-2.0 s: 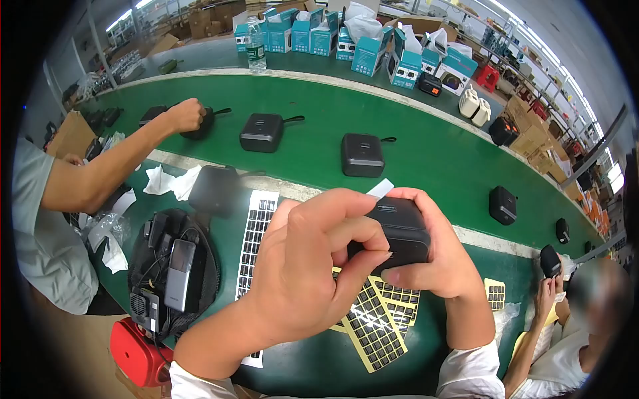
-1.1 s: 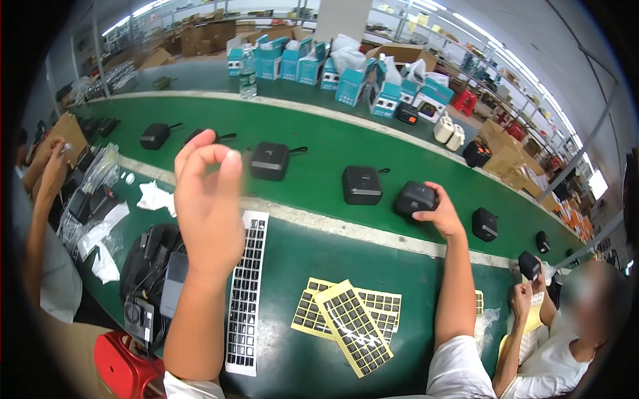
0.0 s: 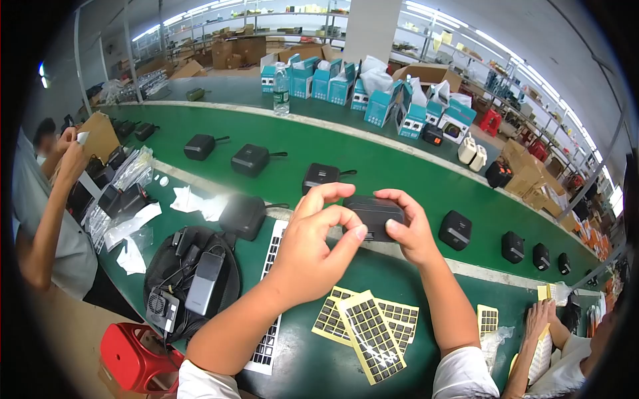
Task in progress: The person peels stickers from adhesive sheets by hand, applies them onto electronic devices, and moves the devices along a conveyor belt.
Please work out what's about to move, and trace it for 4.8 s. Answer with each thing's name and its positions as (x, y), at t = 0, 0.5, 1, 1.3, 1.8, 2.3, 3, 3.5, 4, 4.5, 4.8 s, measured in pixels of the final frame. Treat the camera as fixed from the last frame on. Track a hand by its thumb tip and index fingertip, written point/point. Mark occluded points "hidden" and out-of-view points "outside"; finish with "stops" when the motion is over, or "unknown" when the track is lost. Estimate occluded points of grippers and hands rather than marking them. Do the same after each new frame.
black portable speaker: (374, 217) (377, 239) (379, 241) (376, 241) (423, 205) (465, 221) stops
black portable speaker: (321, 179) (321, 179) (321, 179) (321, 179) (321, 179) (321, 179) (321, 179) (321, 179) (321, 179) (321, 179) (413, 209)
yellow sticker sheet: (371, 337) (371, 337) (371, 337) (371, 337) (371, 337) (363, 338) (353, 322) (355, 325) (362, 326) (366, 328) (371, 330)
left hand: (360, 235)/(354, 232) (368, 252)/(360, 247) (368, 259)/(364, 250) (374, 247)/(359, 226) (318, 266)/(312, 257) (347, 316)/(347, 298) (347, 303)/(338, 287) (339, 298)/(335, 292) (338, 302)/(331, 296) (336, 302)/(336, 301) (335, 265)/(325, 236)
right hand: (386, 226)/(378, 193) (390, 261)/(375, 210) (389, 264)/(379, 212) (386, 269)/(381, 212) (419, 216)/(434, 198) (362, 319)/(353, 301) (354, 295)/(351, 288) (353, 297)/(352, 293) (349, 299)/(345, 296) (356, 297)/(354, 280) (416, 232)/(410, 188)

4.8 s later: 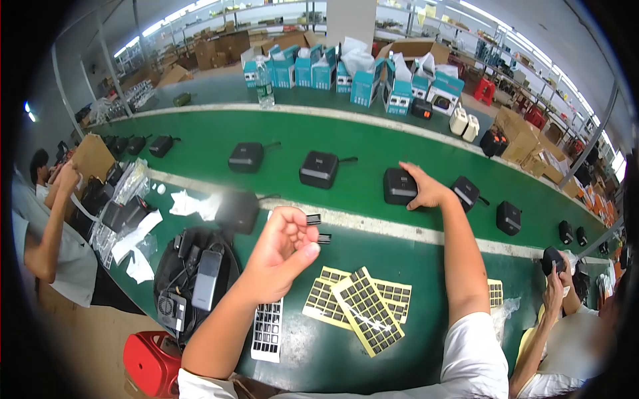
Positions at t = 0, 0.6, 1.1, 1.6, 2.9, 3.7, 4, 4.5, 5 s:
black portable speaker: (401, 186) (368, 193) (348, 194) (345, 191) (430, 191) (452, 212) stops
black portable speaker: (318, 169) (318, 169) (318, 169) (318, 169) (318, 169) (363, 194) (365, 216) (365, 214) (368, 209)
left hand: (318, 250)/(306, 223) (349, 227)/(307, 203) (354, 239)/(312, 224) (350, 242)/(313, 232) (250, 172)/(247, 168) (342, 220)/(339, 216) (353, 245)/(344, 240) (352, 244)/(343, 240) (351, 235)/(318, 216)
right hand: (410, 208)/(401, 165) (378, 241)/(376, 173) (363, 264)/(372, 185) unknown

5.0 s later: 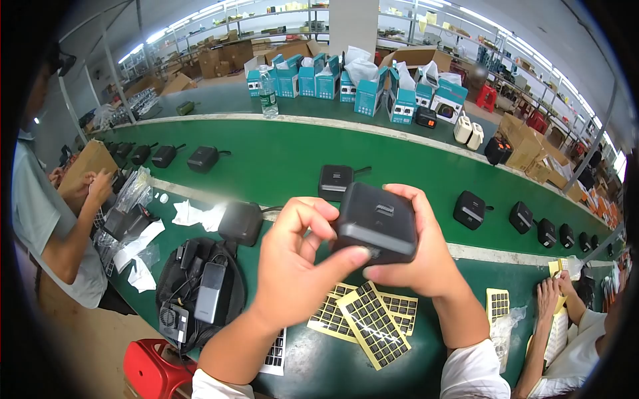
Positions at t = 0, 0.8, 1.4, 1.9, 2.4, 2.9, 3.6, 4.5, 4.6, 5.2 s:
black portable speaker: (375, 223) (501, 230) stops
black portable speaker: (336, 183) (336, 183) (336, 183) (336, 183) (336, 183) (336, 183) (404, 198) (348, 243) (358, 248) (362, 245)
yellow sticker sheet: (373, 325) (364, 314) (353, 304) (346, 290) (347, 284) (348, 301) (385, 308) stops
left hand: (359, 251)/(325, 232) outside outside (333, 377)/(338, 369) (340, 343)/(340, 337) (344, 268)/(340, 265) (339, 252)/(336, 233) (341, 263)/(316, 239) (351, 268)/(327, 247) (351, 273)/(323, 264)
right hand: (369, 274)/(386, 190) (381, 302)/(368, 278) (355, 271)/(347, 267) (354, 259)/(353, 259) (353, 260)/(357, 263) (350, 276)/(360, 271) (414, 218)/(406, 176) (361, 281)/(369, 206) (362, 287)/(372, 209) (358, 296)/(377, 215)

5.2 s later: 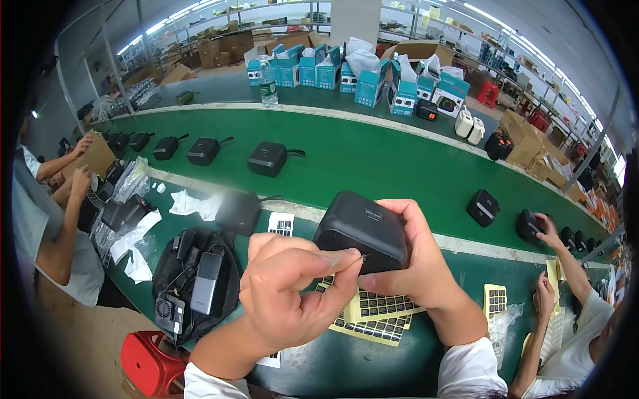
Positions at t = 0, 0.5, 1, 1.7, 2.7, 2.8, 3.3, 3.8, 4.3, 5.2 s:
black portable speaker: (363, 232) (381, 199) (505, 230) stops
black portable speaker: (267, 159) (267, 159) (267, 159) (299, 184) (318, 214) (316, 215) (355, 181) (385, 188) (453, 215) (453, 215)
long white sticker sheet: (280, 225) (280, 225) (280, 225) (280, 225) (280, 225) (280, 225) (280, 225) (280, 225) (259, 322) (283, 326)
left hand: (349, 263)/(321, 253) (259, 191)/(201, 163) (173, 197)/(160, 194) (265, 213)/(260, 209) (315, 244)/(302, 240) (316, 246)/(300, 242) (254, 197)/(234, 180) (305, 285)/(295, 275) (279, 276)/(271, 261) (280, 264)/(273, 250)
right hand: (356, 288)/(376, 205) (382, 240)/(391, 175) (334, 195)/(339, 145) (320, 223)/(321, 156) (336, 275)/(354, 175) (330, 280)/(353, 176) (364, 221)/(369, 149) (376, 203)/(398, 163) (291, 242)/(299, 209) (297, 265)/(298, 239)

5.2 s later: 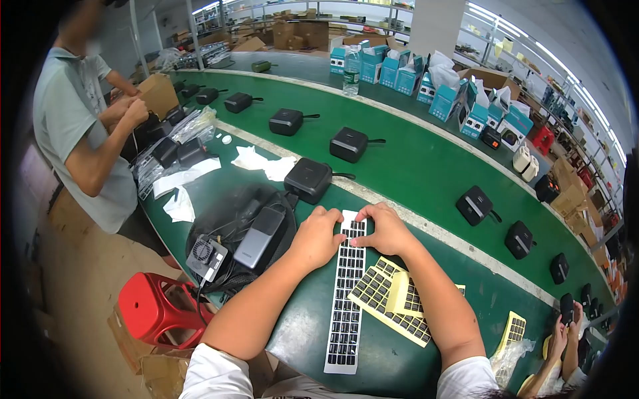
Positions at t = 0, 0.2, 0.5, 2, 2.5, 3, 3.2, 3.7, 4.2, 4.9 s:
black portable speaker: (309, 180) (309, 180) (309, 180) (309, 180) (309, 180) (309, 180) (304, 176) (353, 216) (356, 219) (418, 197)
long white sticker sheet: (347, 291) (345, 295) (343, 297) (332, 287) (347, 291) (351, 274) stops
left hand: (341, 238)/(338, 222) (343, 242)/(342, 225) (345, 235)/(342, 219) (343, 214)/(337, 200) (340, 221)/(344, 212) (305, 187)/(303, 180) (284, 175)/(281, 174) (349, 230)/(342, 228) (353, 234)/(344, 229) (325, 197)/(314, 192)
right hand: (354, 244)/(362, 220) (353, 241)/(361, 222) (356, 247)/(365, 221) (352, 219)/(345, 202) (353, 222)/(354, 196) (326, 205)/(349, 168) (300, 200)/(321, 161) (353, 248)/(369, 187) (359, 248)/(373, 192) (410, 232)/(435, 169)

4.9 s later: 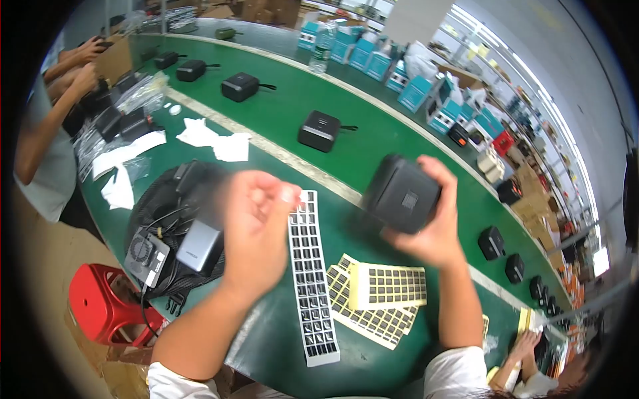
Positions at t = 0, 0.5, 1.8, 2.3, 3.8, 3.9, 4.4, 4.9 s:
black portable speaker: (401, 196) (457, 207) (461, 222) stops
black portable speaker: (379, 157) (379, 157) (379, 157) (379, 157) (377, 241) stops
yellow sticker sheet: (388, 286) (397, 294) (379, 290) (370, 289) (371, 295) stops
left hand: (293, 191)/(277, 183) (369, 273)/(359, 248) (352, 269)/(358, 259) (330, 256)/(329, 254) (361, 259)/(352, 256) stops
right hand: (387, 233)/(425, 166) (436, 221)/(463, 193) (381, 279)/(383, 271) (360, 267)/(362, 266) (360, 282)/(381, 225) stops

